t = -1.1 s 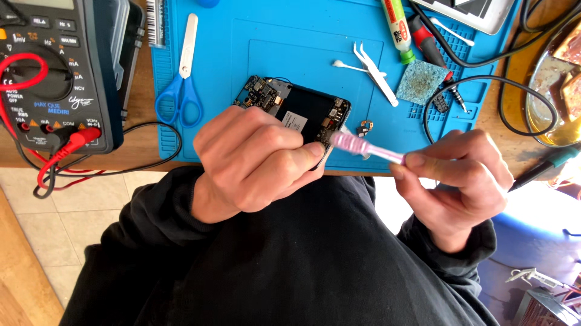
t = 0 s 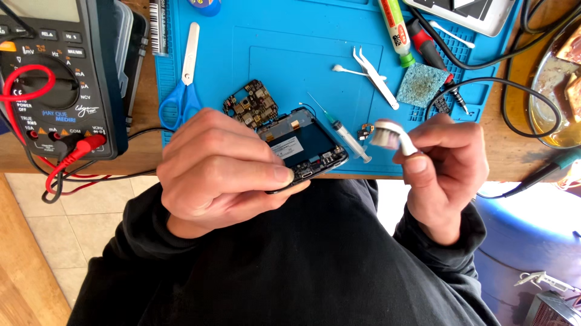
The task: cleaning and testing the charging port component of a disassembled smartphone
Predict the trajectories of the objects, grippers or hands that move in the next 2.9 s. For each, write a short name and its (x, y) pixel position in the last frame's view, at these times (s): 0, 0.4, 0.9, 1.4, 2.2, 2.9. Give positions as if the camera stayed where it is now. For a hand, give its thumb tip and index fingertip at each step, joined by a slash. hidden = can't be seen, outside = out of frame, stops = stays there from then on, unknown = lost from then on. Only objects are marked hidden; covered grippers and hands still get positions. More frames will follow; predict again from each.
pink and white toothbrush: (408, 149) (395, 148) (404, 128) (369, 114) (378, 121) (371, 125)
opened black smartphone chassis: (295, 147) (295, 145) (280, 138) (300, 135) (317, 113) (313, 105)
left hand: (304, 180)/(286, 173) (301, 180)/(288, 171) (286, 200)/(259, 188) (303, 202)/(315, 206) (286, 180)/(268, 151) (285, 176)/(268, 140)
right hand: (416, 156)/(419, 144) (402, 155)/(403, 144) (399, 155)/(406, 138) (348, 163)/(357, 130) (343, 160)/(368, 132) (337, 157)/(374, 135)

